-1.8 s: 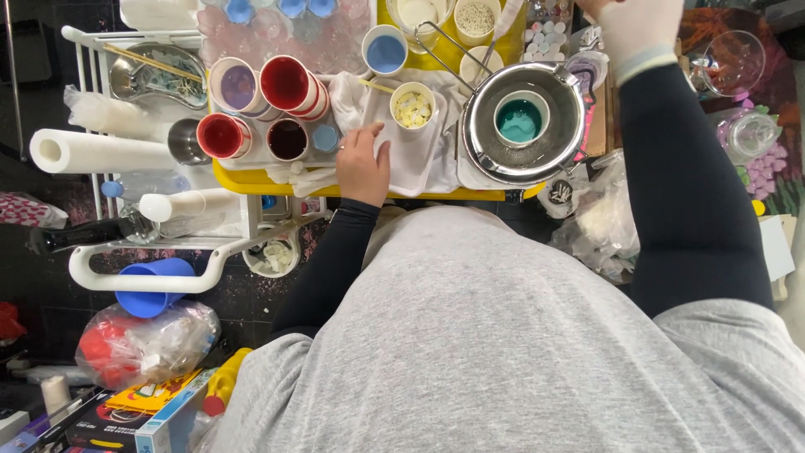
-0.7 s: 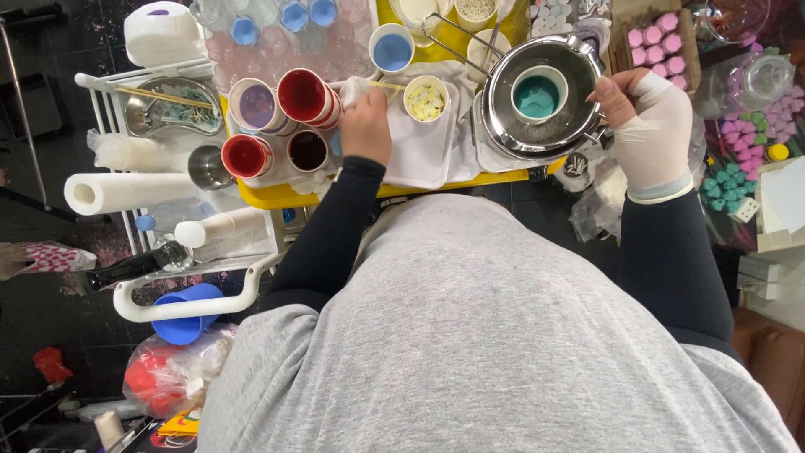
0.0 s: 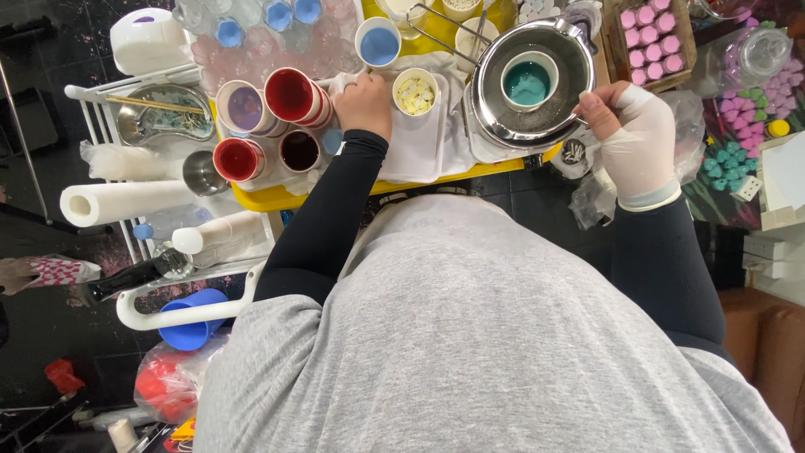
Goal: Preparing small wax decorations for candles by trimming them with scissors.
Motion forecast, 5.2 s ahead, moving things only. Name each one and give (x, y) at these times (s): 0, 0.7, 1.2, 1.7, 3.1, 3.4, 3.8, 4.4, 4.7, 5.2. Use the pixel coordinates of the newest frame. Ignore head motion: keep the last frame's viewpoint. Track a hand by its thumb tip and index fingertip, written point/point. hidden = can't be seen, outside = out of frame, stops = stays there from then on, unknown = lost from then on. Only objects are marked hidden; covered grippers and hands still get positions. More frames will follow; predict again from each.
thin pale yellow sticks: (373, 88) (376, 92) (352, 138) hidden hidden hidden hidden hidden hidden hidden
metal scissors with white-wrapped handles: (479, 28) (479, 28) (479, 28) (479, 28) (479, 28) (479, 28) (472, 16) (475, 25) (476, 27) (467, 43)
white paper cup with pale scraps: (475, 39) (475, 39) (475, 39) (475, 39) (475, 39) (475, 39) (475, 39) (475, 39) (475, 39) (443, 63)
left hand: (375, 88)/(375, 90) (377, 103)/(361, 83) (356, 142)/(355, 144) (364, 131)/(362, 135) (413, 138)/(407, 127) (432, 127)/(432, 109) (436, 111)/(439, 76) (457, 88)/(446, 68) (461, 91)/(445, 71) (443, 102)/(430, 85)
right hand: (584, 99)/(580, 106) (513, 138)/(518, 144) (510, 117)/(512, 127) (562, 111)/(558, 125) (644, 54)/(644, 58) outside outside (483, 12)/outside (487, 9)/outside outside

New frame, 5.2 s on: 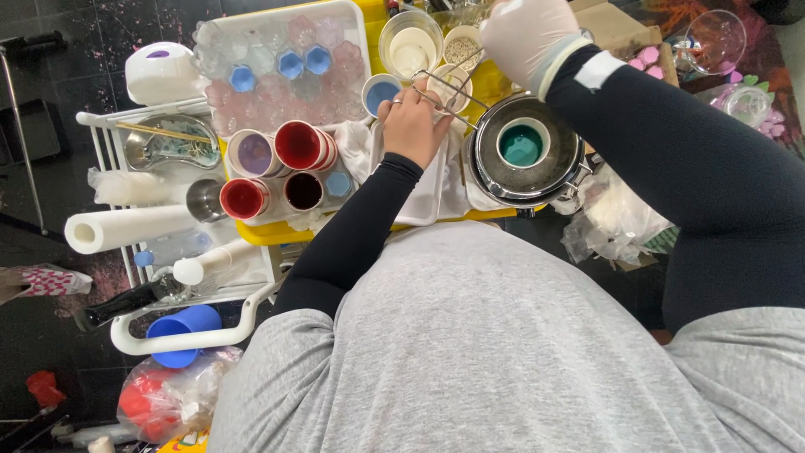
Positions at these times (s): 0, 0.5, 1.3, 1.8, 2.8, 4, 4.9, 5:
metal scissors with white-wrapped handles: (468, 63) (507, 50) (525, 49) (522, 71) (504, 107) (515, 110) (512, 114) (511, 117)
white paper cup with pale scraps: (449, 87) (448, 102) (406, 135) (409, 208) (396, 198) stops
left hand: (447, 120)/(437, 106) (443, 128)/(433, 117) (412, 152)/(396, 150) (410, 224)/(400, 215) (392, 190)/(389, 192) (395, 196)/(391, 193) (391, 193)/(393, 189) (394, 199)/(392, 193)
right hand: (503, 35)/(509, 34) (551, 31)/(556, 25) (606, 45)/(614, 51) (584, 71)/(590, 71) (555, 100)/(561, 97) (563, 103)/(566, 96) (566, 113)/(565, 105) (555, 109)/(564, 107)

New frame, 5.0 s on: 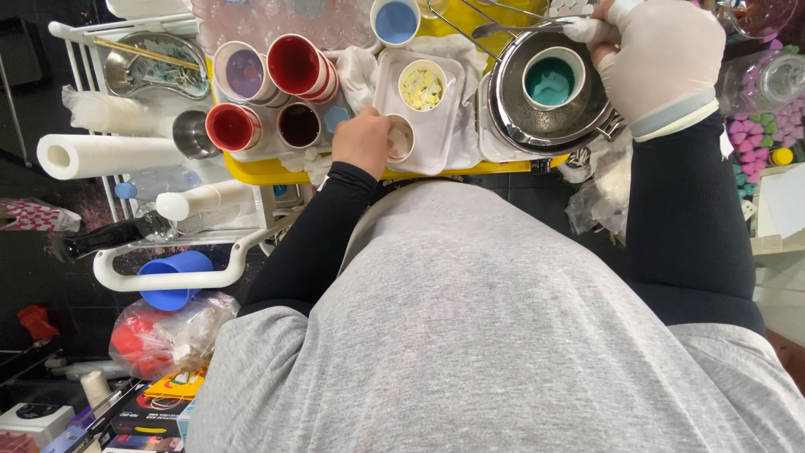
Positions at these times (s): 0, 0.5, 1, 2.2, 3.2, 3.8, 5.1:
metal scissors with white-wrapped handles: (537, 24) (534, 29) (542, 25) (559, 21) outside outside outside
white paper cup with pale scraps: (395, 137) (394, 138) (393, 136) (395, 143) outside outside outside
left hand: (388, 138)/(387, 131) (382, 138)/(382, 138) (380, 123)/(375, 119) (405, 139)/(389, 103) outside outside unknown
right hand: (585, 28)/(596, 26) (586, 33)/(592, 29) (590, 34)/(598, 31) (616, 39)/(623, 28) (650, 26)/(667, 17) (648, 23)/(658, 9) (665, 2)/outside

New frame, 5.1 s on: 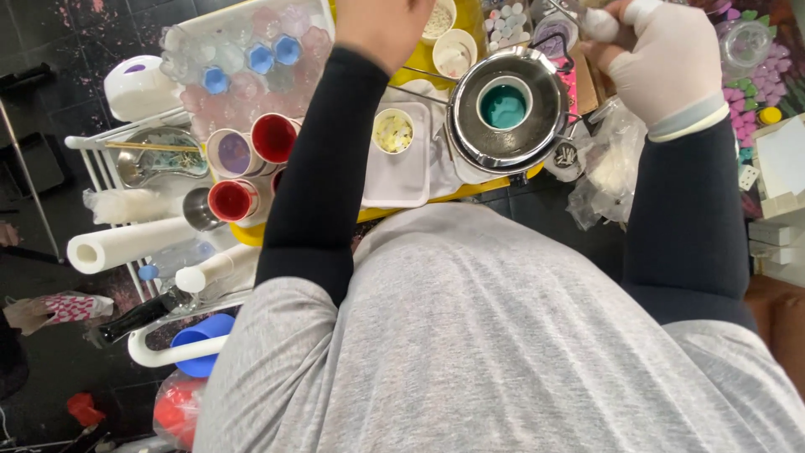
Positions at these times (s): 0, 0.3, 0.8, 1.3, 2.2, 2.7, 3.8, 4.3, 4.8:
metal scissors with white-wrapped handles: (569, 11) (482, 35) (414, 84) (427, 74) (466, 40) (463, 33) (458, 45) (455, 49) (452, 53)
paper cup of yellow wax pieces: (392, 131) (392, 131) (392, 131) (392, 131) (392, 131) (392, 131) (392, 131) (388, 142) (360, 112)
right hand: (591, 43)/(601, 29) (487, 87)/(502, 77) (441, 144)/(461, 131) (463, 118)/(470, 96) (485, 9)/(496, 1) (486, 1)/outside outside unknown

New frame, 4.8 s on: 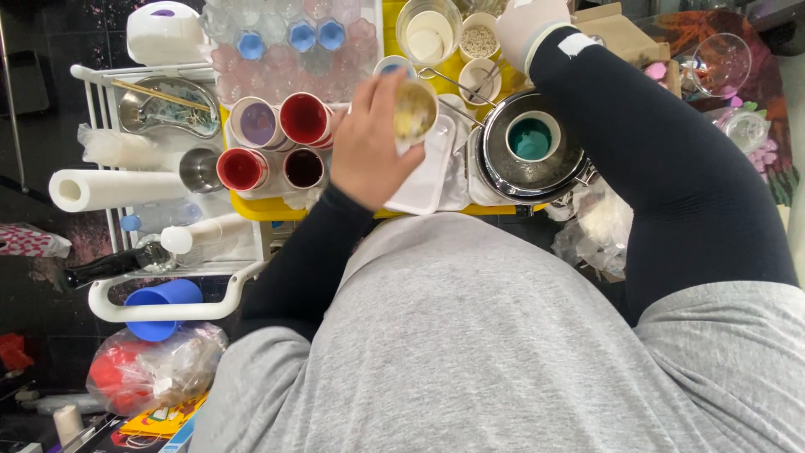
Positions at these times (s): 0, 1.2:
paper cup of yellow wax pieces: (411, 109) outside
left hand: (419, 146)/(399, 70) (479, 7)/outside

